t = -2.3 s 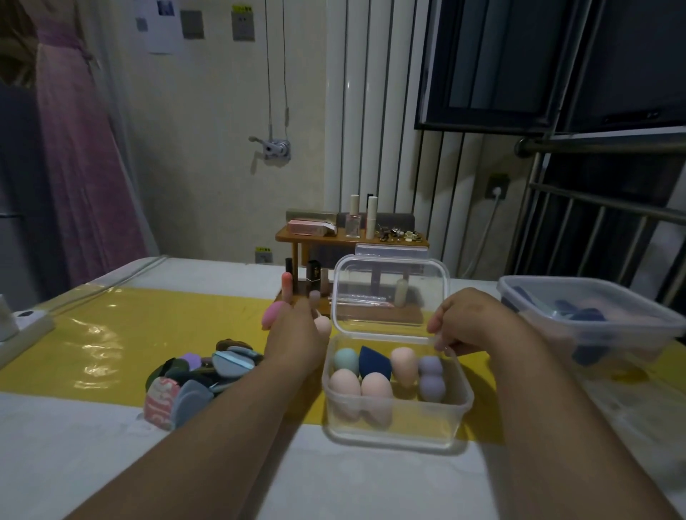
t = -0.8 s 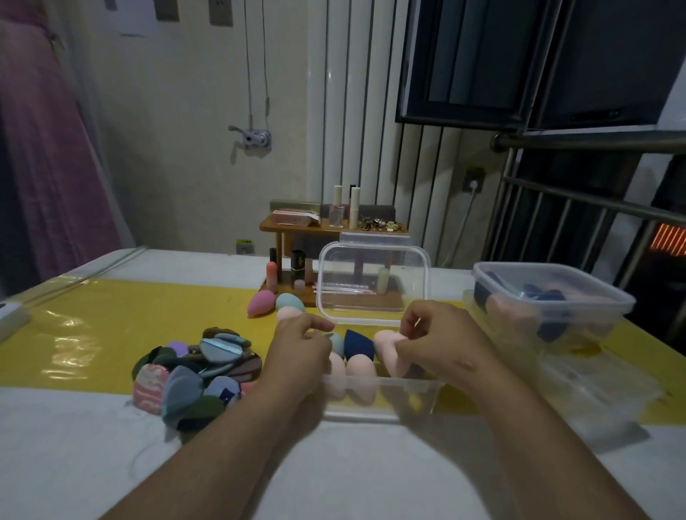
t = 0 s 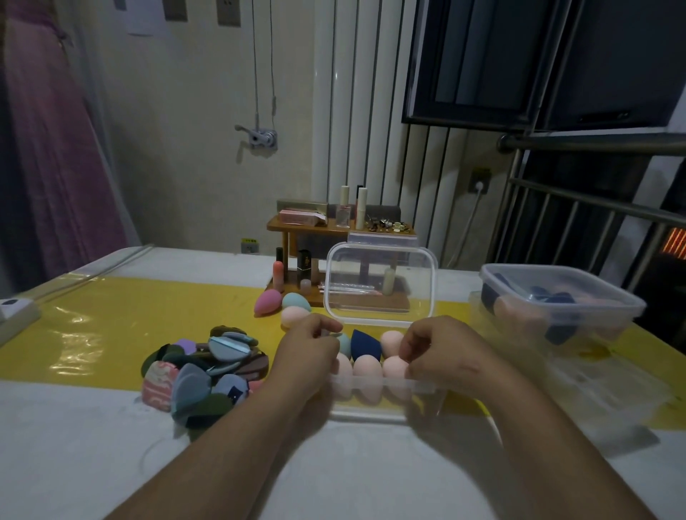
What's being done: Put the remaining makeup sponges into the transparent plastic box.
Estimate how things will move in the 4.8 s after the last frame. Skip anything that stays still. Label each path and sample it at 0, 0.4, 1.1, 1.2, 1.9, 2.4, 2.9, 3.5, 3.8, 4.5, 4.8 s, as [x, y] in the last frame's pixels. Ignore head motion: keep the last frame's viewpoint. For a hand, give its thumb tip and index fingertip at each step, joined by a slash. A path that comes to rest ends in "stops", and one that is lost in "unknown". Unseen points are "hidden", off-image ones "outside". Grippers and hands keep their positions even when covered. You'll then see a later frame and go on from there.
peach makeup sponge: [294, 318] [294, 318] [305, 315] [305, 316] [372, 324] [412, 312] [430, 356] [420, 366] [420, 370] [419, 372] hidden
left hand: [327, 346]/[343, 326] [330, 345]/[338, 329] [301, 323]/[300, 305] [299, 320]/[293, 305] [367, 336]/[359, 312] [338, 342]/[350, 337] [336, 351]/[352, 338] [336, 351]/[352, 333] [336, 351]/[351, 333] stops
right hand: [413, 370]/[402, 360] [409, 337]/[400, 334] [395, 327]/[381, 316] [395, 326]/[381, 313] [376, 325]/[367, 308] [411, 301]/[416, 302] [427, 340]/[404, 333] [416, 362]/[412, 357] [410, 359]/[417, 362] [418, 358]/[411, 363] [409, 338]/[400, 340]

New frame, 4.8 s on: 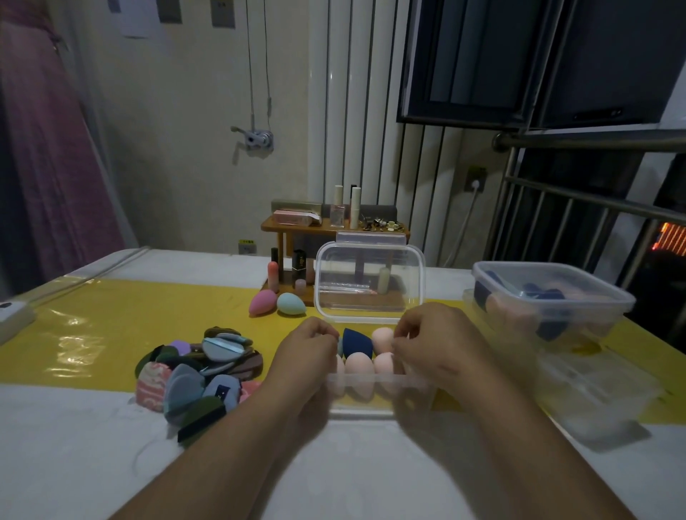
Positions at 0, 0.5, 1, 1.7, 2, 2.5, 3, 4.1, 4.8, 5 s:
mint green makeup sponge: [290, 305] [290, 305] hidden hidden hidden [327, 323] [365, 322] [332, 378] [332, 389] [334, 385]
left hand: [330, 351]/[345, 337] [311, 315]/[311, 303] [297, 315]/[301, 277] [296, 314]/[296, 302] [296, 344]/[295, 344] [327, 306]/[333, 297] [319, 335]/[335, 331] [314, 353]/[333, 357] stops
right hand: [402, 336]/[392, 339] [380, 336]/[360, 326] [380, 328]/[357, 307] [382, 326]/[360, 312] [381, 325]/[359, 311] [358, 319]/[353, 307] [359, 334]/[373, 317] [340, 367]/[329, 368] [359, 366]/[323, 378] [345, 364]/[333, 367]

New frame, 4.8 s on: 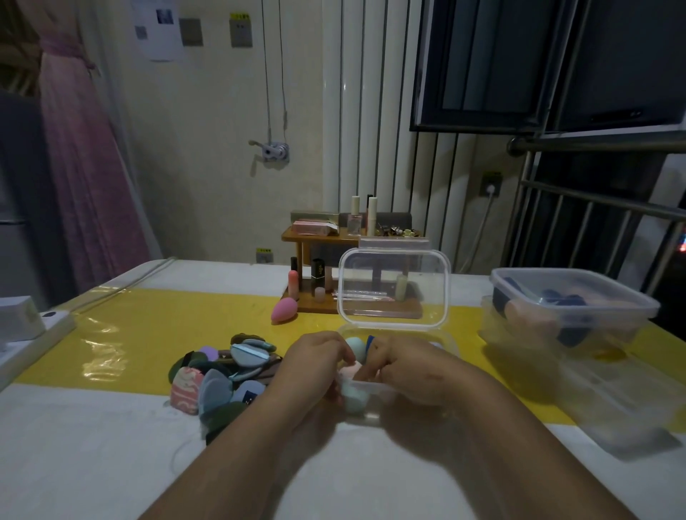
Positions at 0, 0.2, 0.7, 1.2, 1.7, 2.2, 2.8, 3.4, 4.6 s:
bright pink makeup sponge: [284, 311] [284, 311] [284, 311] [297, 309] [312, 308] [327, 306] [397, 332] [381, 373] [347, 392]
left hand: [336, 355]/[355, 363] [337, 354]/[358, 363] [339, 345]/[362, 335] [296, 323]/[291, 266] [299, 325]/[291, 268] [316, 320]/[329, 313] [362, 366]/[388, 367] [363, 361]/[385, 365] [340, 348]/[345, 328]
right hand: [380, 371]/[346, 383] [366, 369]/[355, 372] [400, 336]/[373, 319] [400, 339]/[371, 319] [402, 340]/[374, 324] [387, 330]/[371, 322] [393, 329]/[407, 304] [376, 378]/[382, 374] [400, 346]/[380, 353]

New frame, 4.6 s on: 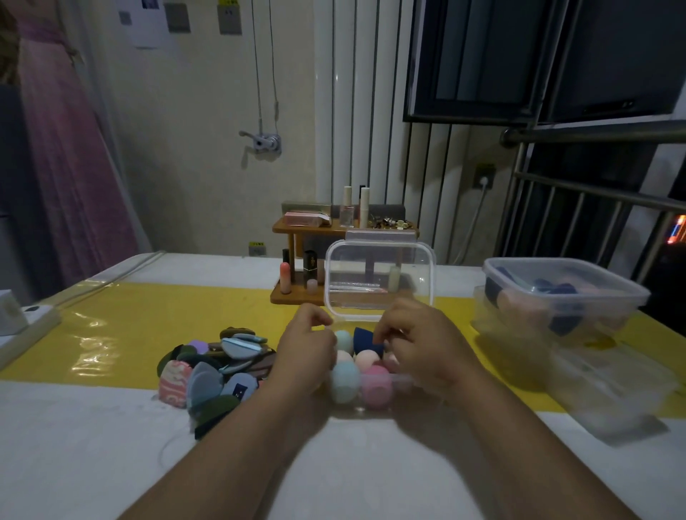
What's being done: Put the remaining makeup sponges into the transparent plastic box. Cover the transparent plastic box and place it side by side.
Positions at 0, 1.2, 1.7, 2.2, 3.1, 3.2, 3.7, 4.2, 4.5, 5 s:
clear plastic box with hinged lid: [384, 375] [349, 369] [351, 365] [349, 359] [350, 356] [351, 356] [350, 352] [351, 339] [329, 324] [294, 314]
left hand: [332, 340]/[337, 319] [268, 277]/[303, 278] [295, 322]/[300, 314] [291, 327]/[301, 315] [330, 381]/[332, 310] [330, 383]/[333, 310] [331, 374]/[333, 309] [319, 352]/[320, 309] [281, 332]/[294, 296] [265, 341]/[257, 302]
right hand: [392, 336]/[373, 343] [418, 270]/[403, 272] [401, 322]/[395, 315] [405, 328]/[393, 309] [371, 391]/[377, 307] [370, 390]/[376, 307] [367, 382]/[371, 309] [368, 345]/[380, 318] [369, 326]/[362, 310] [342, 355]/[323, 302]

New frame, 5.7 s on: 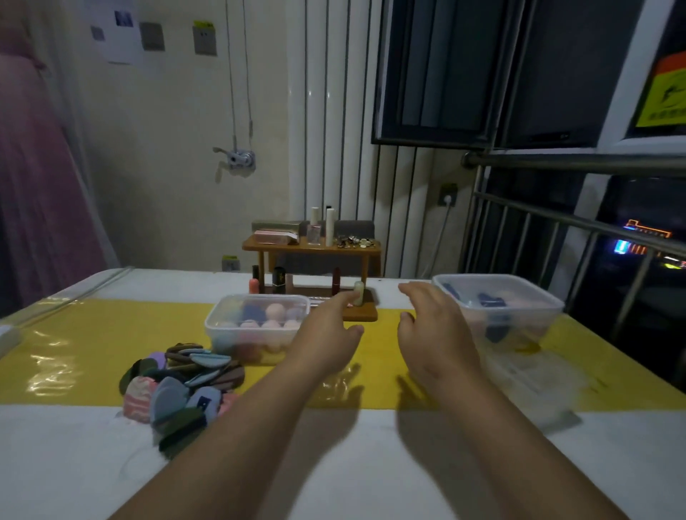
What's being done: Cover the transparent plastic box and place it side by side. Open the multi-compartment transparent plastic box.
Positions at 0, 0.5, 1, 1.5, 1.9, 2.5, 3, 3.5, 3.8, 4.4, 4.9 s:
clear lidded box of sponges: [498, 310] [498, 311] [425, 304] [362, 330] [362, 327] [362, 326] stops
multi-compartment clear box with yellow handle: [525, 377] [525, 377] [525, 377] [525, 377] [525, 377] [525, 377] [525, 377] [526, 365] [527, 386] [427, 418] [333, 393]
left hand: [363, 321]/[359, 285] [464, 323]/[474, 281] [406, 315]/[406, 289] [344, 345]/[341, 302] [339, 344]/[336, 300] [347, 335]/[352, 296] [433, 335]/[448, 295] [481, 360]/[493, 324] [481, 381]/[489, 344] [394, 417]/[396, 368] [320, 400]/[320, 356]
right hand: [406, 307]/[401, 279] [544, 306]/[533, 290] [457, 315]/[455, 289] [391, 336]/[391, 320] [390, 328]/[393, 314] [399, 326]/[402, 306] [485, 345]/[496, 318] [520, 379]/[527, 347] [524, 401]/[531, 366] [439, 430]/[440, 375] [359, 408]/[359, 367]

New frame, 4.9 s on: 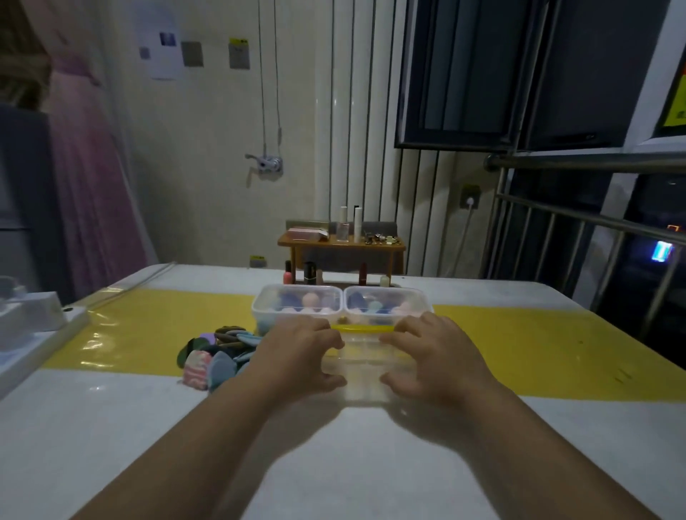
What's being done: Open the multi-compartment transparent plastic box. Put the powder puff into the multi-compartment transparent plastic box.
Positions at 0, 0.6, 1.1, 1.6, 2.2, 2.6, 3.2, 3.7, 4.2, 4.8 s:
multi-compartment clear box with yellow handle: [364, 360] [362, 351] [365, 350] [362, 356] [362, 352] [362, 353] [366, 350] [351, 352] [346, 356] [347, 356]
left hand: [350, 372]/[350, 335] [333, 383]/[335, 342] [347, 358]/[332, 332] [342, 342]/[330, 317] [315, 328]/[315, 303] [309, 338]/[315, 314] [301, 312]/[296, 312] [299, 332]/[294, 291] [300, 336]/[305, 293] [284, 316]/[291, 292]
right hand: [385, 380]/[384, 346] [387, 377]/[385, 338] [388, 358]/[391, 333] [385, 343]/[391, 321] [434, 318]/[428, 308] [444, 315]/[428, 331] [425, 297]/[436, 300] [382, 320]/[374, 299] [383, 333]/[367, 313] [329, 318]/[319, 308]

